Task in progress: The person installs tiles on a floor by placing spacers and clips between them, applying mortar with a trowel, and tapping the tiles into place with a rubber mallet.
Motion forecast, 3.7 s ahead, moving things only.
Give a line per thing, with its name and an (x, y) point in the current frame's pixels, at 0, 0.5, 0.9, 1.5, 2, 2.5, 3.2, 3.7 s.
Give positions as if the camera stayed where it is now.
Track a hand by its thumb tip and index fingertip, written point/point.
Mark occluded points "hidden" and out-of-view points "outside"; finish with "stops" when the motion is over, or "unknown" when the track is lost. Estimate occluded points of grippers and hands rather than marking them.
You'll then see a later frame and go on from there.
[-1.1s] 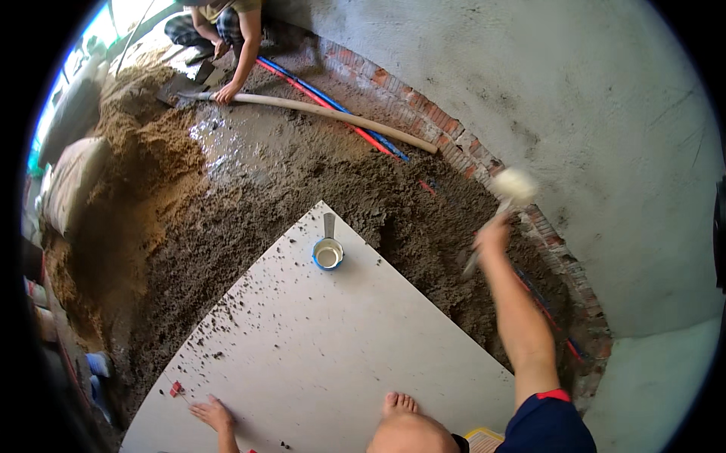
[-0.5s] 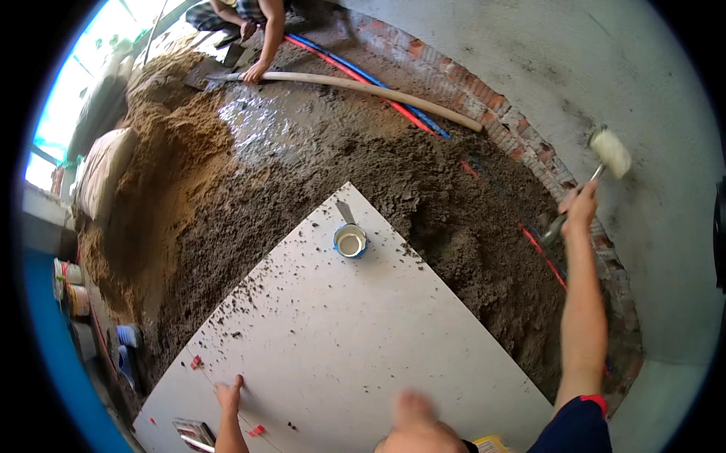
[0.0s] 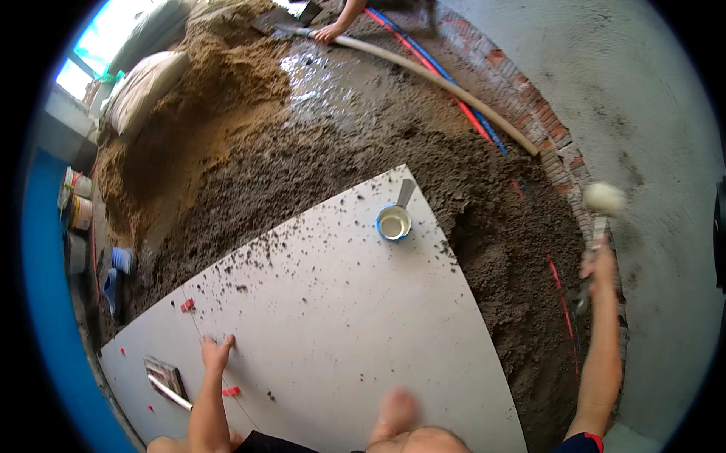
white-headed rubber mallet: (600, 223) (516, 249) (511, 280) (541, 293) (620, 288) (601, 272) (602, 252) (550, 291)
left hand: (232, 338)/(208, 336) (231, 345)/(208, 334) (232, 350)/(203, 332) (233, 353)/(207, 327) (223, 357)/(199, 337) (221, 357)/(196, 338) (232, 358)/(202, 341) (243, 350)/(209, 335)
right hand: (603, 235)/(592, 249) (524, 258)/(524, 279) (537, 275)/(523, 287) (541, 305)/(538, 314) (614, 299)/(593, 313) (603, 287)/(582, 306) (596, 261)/(574, 272) (549, 304)/(537, 323)

